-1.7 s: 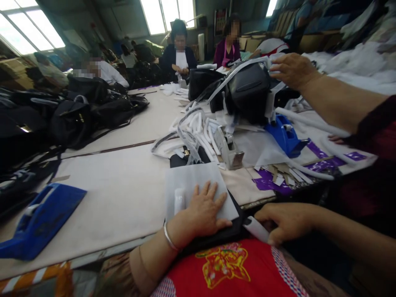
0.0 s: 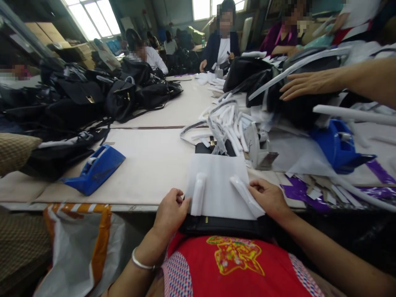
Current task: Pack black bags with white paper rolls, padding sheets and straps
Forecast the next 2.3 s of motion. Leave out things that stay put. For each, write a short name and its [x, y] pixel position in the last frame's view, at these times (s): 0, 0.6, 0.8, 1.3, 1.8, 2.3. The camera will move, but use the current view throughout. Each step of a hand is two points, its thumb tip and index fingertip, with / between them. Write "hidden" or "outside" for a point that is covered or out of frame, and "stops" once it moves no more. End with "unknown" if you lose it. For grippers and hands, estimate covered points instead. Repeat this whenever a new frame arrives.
black bag: [223, 205] [226, 207] [223, 205] [221, 194] stops
left hand: [189, 198]/[186, 199] [195, 202]/[190, 217] [191, 202]/[183, 210] [211, 153]/[211, 154] [216, 146]/[213, 150] [221, 146]/[214, 148]
right hand: [248, 186]/[250, 189] [250, 189]/[256, 196] [250, 181]/[260, 190] [219, 153]/[214, 156] [222, 152]/[220, 151] [222, 149]/[224, 146]

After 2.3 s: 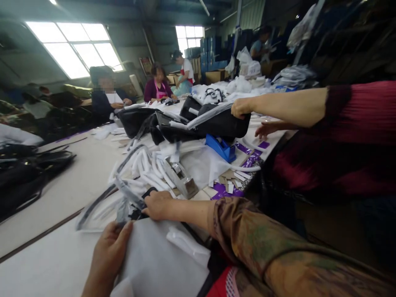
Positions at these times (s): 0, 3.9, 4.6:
black strap in white sleeve: [124, 196] outside outside
left hand: [133, 222]/[129, 226] outside unknown
right hand: [145, 213]/[148, 205] [181, 147]/[180, 148] [118, 239]/[113, 223]

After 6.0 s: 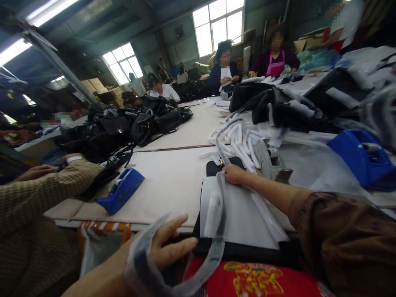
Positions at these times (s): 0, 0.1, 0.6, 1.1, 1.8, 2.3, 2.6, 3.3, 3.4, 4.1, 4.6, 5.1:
black strap in white sleeve: [207, 268] [207, 269] [206, 239] [208, 175] [188, 195] [177, 189] [192, 172] [217, 163] [219, 165] [215, 175] [210, 193] [169, 180]
right hand: [223, 175]/[224, 179] [223, 175]/[224, 179] [223, 175]/[224, 179] [221, 176]/[222, 183] [223, 176]/[222, 181] [223, 176]/[222, 180] [223, 175]/[223, 178] [212, 163]/[209, 164] [212, 158]/[209, 159] [207, 162]/[207, 164] [217, 132]/[219, 130] [213, 149]/[209, 153]

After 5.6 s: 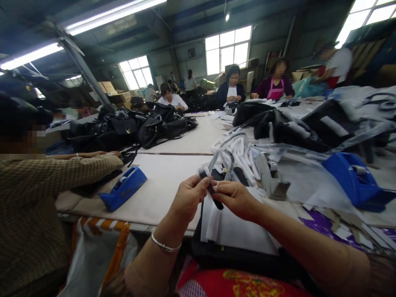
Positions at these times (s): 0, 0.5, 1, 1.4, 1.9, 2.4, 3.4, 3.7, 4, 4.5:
black strap in white sleeve: [212, 180] [205, 177] [210, 180] [208, 186] [213, 188] [210, 187] [205, 196] [208, 194] [208, 195] [211, 197]
left hand: [210, 178]/[213, 180] [215, 191]/[219, 191] [216, 194]/[218, 196] [215, 196]/[212, 196] [221, 202]/[216, 204] [218, 200]/[214, 201] [216, 207]/[213, 215] [214, 208]/[211, 216] [214, 213]/[220, 212] [221, 222]/[221, 224]
right hand: [213, 195]/[215, 205] [218, 183]/[219, 199] [222, 199]/[217, 204] [224, 195]/[213, 193] [226, 203]/[222, 207] [223, 194]/[224, 203] [221, 216]/[220, 223] [222, 217]/[218, 224] [216, 216]/[221, 224] [214, 212]/[223, 222]

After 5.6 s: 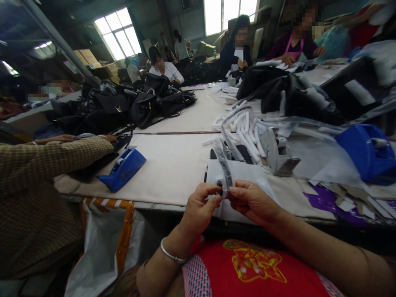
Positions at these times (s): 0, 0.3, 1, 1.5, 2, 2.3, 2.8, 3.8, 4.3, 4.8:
black strap in white sleeve: [225, 179] [223, 181] [213, 185] [221, 182] [221, 179] [225, 174] [225, 152] [224, 154] stops
left hand: [220, 196]/[222, 191] [225, 198]/[225, 193] [215, 192]/[215, 197] [224, 204]/[225, 211] [224, 192]/[219, 200] [226, 191]/[224, 196] [229, 159]/[224, 169] [227, 156]/[223, 166] [224, 158]/[219, 167] [226, 153]/[224, 162]
right hand: [230, 190]/[228, 194] [228, 196]/[226, 201] [226, 203]/[222, 210] [223, 193]/[231, 200] [224, 201]/[224, 207] [228, 176]/[233, 184] [227, 168]/[224, 171] [226, 164]/[225, 167] [228, 158]/[219, 149] [227, 157]/[226, 157]

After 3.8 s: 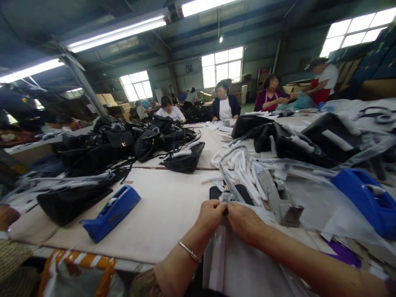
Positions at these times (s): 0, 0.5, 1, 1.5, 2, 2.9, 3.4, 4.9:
black strap in white sleeve: [225, 199] [222, 199] [223, 200] [227, 204] [226, 208] [226, 237] [221, 222] [223, 212]
left hand: [228, 203]/[224, 214] [225, 206]/[221, 215] [228, 201]/[225, 210] [230, 200]/[229, 208] [227, 207]/[223, 213] [225, 243]/[223, 258] [220, 216]/[219, 226] [224, 207]/[223, 217]
right hand: [228, 211]/[227, 215] [230, 204]/[220, 192] [228, 202]/[228, 201] [230, 203]/[227, 200] [228, 282]/[219, 253] [246, 291]/[234, 275] [234, 212]/[240, 216] [240, 292]/outside

